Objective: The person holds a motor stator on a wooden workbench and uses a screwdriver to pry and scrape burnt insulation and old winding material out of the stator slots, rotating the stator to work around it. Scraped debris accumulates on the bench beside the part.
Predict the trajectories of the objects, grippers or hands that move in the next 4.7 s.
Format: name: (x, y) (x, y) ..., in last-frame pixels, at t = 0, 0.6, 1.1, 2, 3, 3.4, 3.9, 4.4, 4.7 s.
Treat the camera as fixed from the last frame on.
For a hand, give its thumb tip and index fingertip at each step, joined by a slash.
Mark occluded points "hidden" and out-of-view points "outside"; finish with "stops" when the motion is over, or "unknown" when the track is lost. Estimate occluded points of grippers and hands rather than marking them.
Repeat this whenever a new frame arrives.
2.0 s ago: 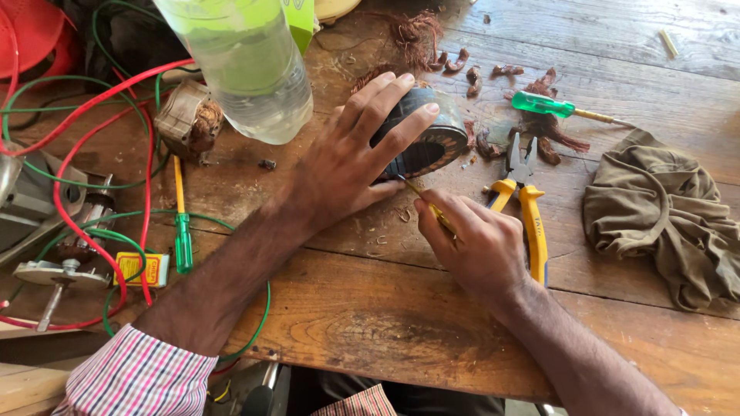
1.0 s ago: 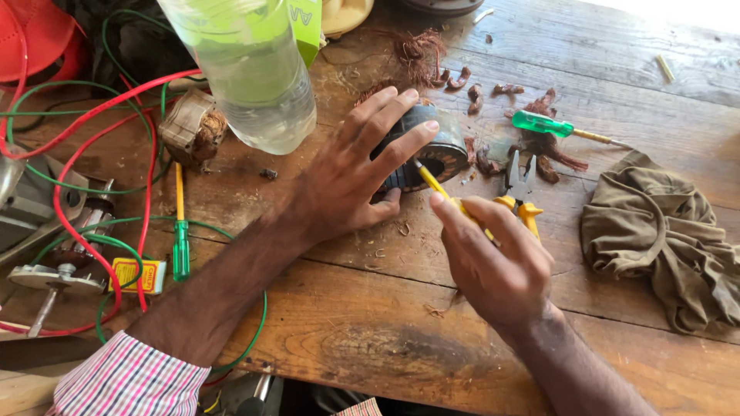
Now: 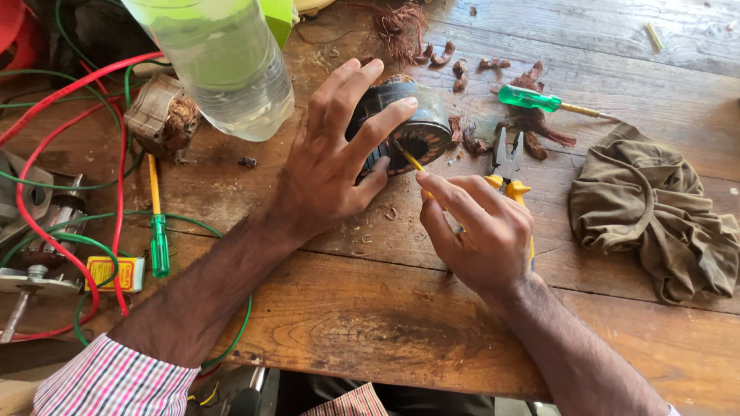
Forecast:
dark round motor stator: (400, 127) (370, 112) (399, 132) stops
yellow-handled screwdriver: (432, 185) (407, 191) (440, 213) (434, 213) (429, 183) (441, 196) (436, 201) (431, 189) (437, 199)
left hand: (384, 162)/(409, 106) (390, 179)/(379, 158) (399, 201)/(381, 169) (398, 204)/(377, 170) (378, 186)/(383, 157) (403, 197)/(382, 154) (406, 202)/(374, 177) (407, 208)/(382, 160) (406, 210)/(377, 154)
right hand: (430, 195)/(424, 174) (395, 193)/(396, 172) (420, 210)/(422, 195) (420, 213)/(419, 200) (426, 197)/(414, 172) (427, 192)/(426, 171) stops

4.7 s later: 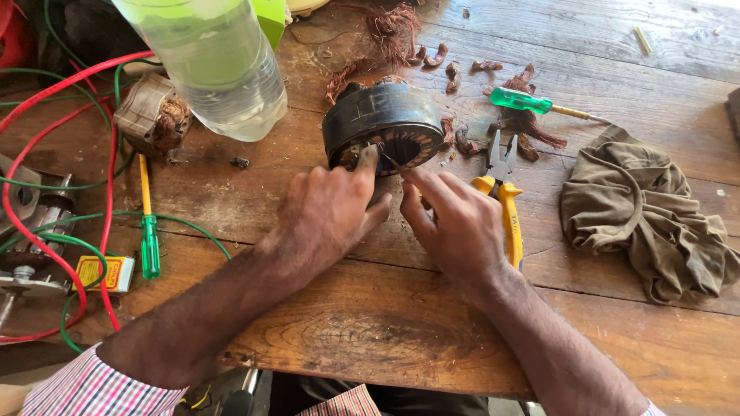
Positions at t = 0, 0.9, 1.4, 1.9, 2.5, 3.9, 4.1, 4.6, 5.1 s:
yellow-handled screwdriver: (419, 192) (432, 195) (429, 196) (427, 191) (419, 208) (412, 209) (412, 204) (419, 183) (415, 182)
left hand: (390, 203)/(362, 147) (390, 195)/(379, 145) (387, 202)/(365, 158) (385, 199)/(365, 142) (368, 180)/(355, 175) (361, 178)/(355, 159) (360, 177)/(357, 154) (368, 182)/(350, 167) (370, 178)/(353, 167)
right hand: (407, 190)/(405, 169) (413, 183)/(411, 166) (410, 185)/(407, 168) (410, 185)/(408, 166) (406, 206)/(401, 190) (398, 210)/(391, 187) (397, 210)/(390, 188) (410, 188)/(409, 167) (410, 191)/(408, 168)

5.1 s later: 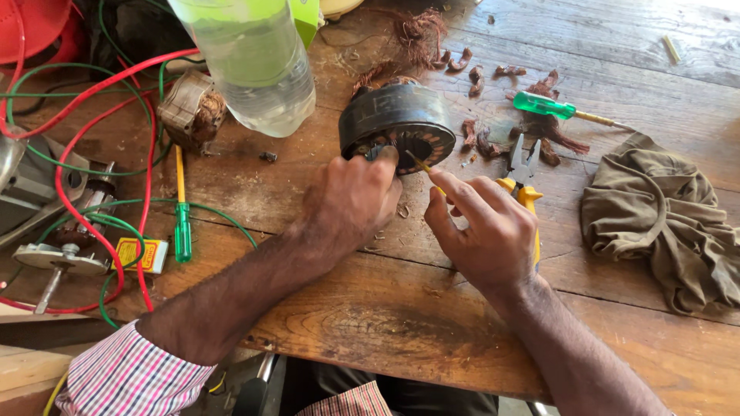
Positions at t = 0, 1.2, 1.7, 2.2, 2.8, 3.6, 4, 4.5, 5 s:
dark round motor stator: (398, 129) (410, 125) (412, 124) (409, 127) (412, 126) (387, 145) (389, 150) (385, 144) (394, 148)
yellow-handled screwdriver: (441, 184) (441, 197) (443, 192) (449, 184) (448, 198) (477, 173) (480, 170) (467, 168) (471, 164)
left hand: (396, 181)/(380, 171) (401, 182)/(387, 152) (397, 176)/(393, 150) (398, 177)/(406, 134) (422, 193)/(402, 180) (355, 84)/(348, 84) (377, 123)/(378, 66) (399, 143)/(376, 118) (416, 180)/(403, 169)
right hand: (436, 193)/(435, 171) (429, 199)/(427, 177) (432, 191)/(429, 168) (436, 180)/(431, 152) (438, 195)/(441, 180) (467, 169)/(470, 153) (440, 184)/(455, 150) (433, 180)/(452, 138) (448, 179)/(453, 147)

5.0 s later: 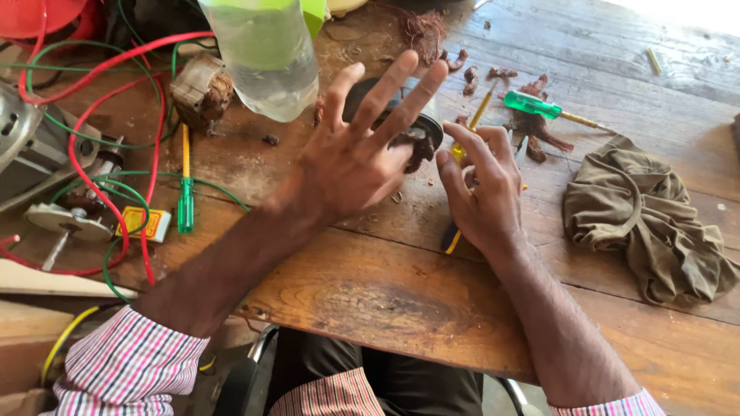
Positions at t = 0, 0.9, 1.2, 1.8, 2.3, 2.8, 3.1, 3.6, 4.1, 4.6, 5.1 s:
dark round motor stator: (393, 124) (394, 122) (400, 118) (400, 117) (387, 116) (400, 121) (396, 114) (400, 109) (405, 107) (401, 109) (399, 110)
yellow-handled screwdriver: (464, 141) (470, 134) (470, 138) (464, 143) (461, 145) (464, 138) (465, 125) stops
left hand: (412, 154)/(400, 144) (390, 205)/(375, 201) (408, 174)/(395, 157) (412, 178)/(392, 156) (426, 176)/(418, 161) (425, 124)/(409, 94) (416, 167)/(406, 135) (410, 154)/(404, 144) (407, 167)/(400, 150) (412, 168)/(401, 133) (413, 158)/(404, 133)
right hand: (443, 155)/(448, 125) (444, 157)/(451, 122) (446, 155)/(452, 123) (436, 159)/(452, 120) (439, 160)/(450, 121) (440, 155)/(452, 117) (443, 143)/(450, 109) stops

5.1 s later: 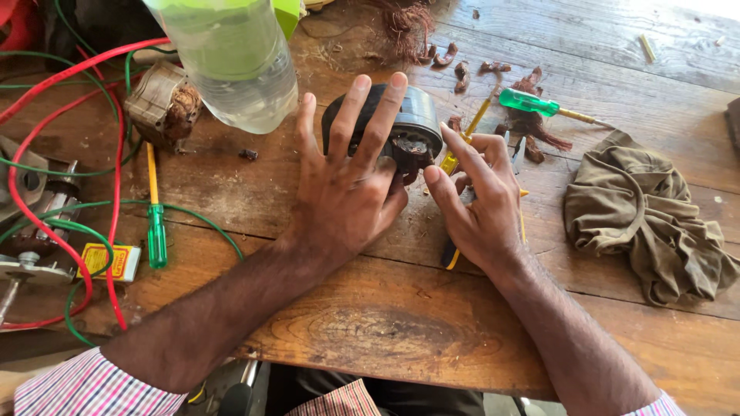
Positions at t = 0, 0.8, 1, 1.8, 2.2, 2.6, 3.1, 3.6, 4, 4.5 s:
left hand: (404, 183)/(393, 158) (398, 187)/(385, 170) (395, 193)/(386, 171) (395, 187)/(389, 162) (395, 188)/(392, 159) (394, 180)/(381, 154) (387, 160)/(378, 144) (393, 162)/(379, 148) (394, 184)/(383, 158) (402, 188)/(383, 183)

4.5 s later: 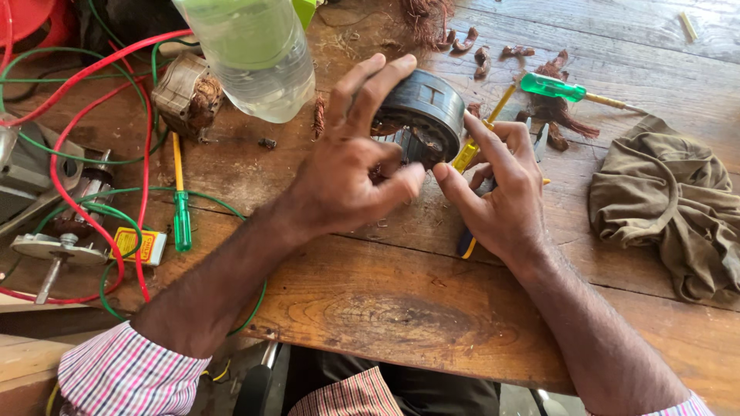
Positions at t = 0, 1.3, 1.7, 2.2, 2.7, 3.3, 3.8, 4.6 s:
left hand: (415, 172)/(397, 167) (407, 163)/(405, 151) (402, 189)/(391, 178) (412, 182)/(391, 168) (409, 184)/(402, 161) (411, 172)/(404, 151) (406, 168)/(393, 143) (406, 162)/(390, 140)

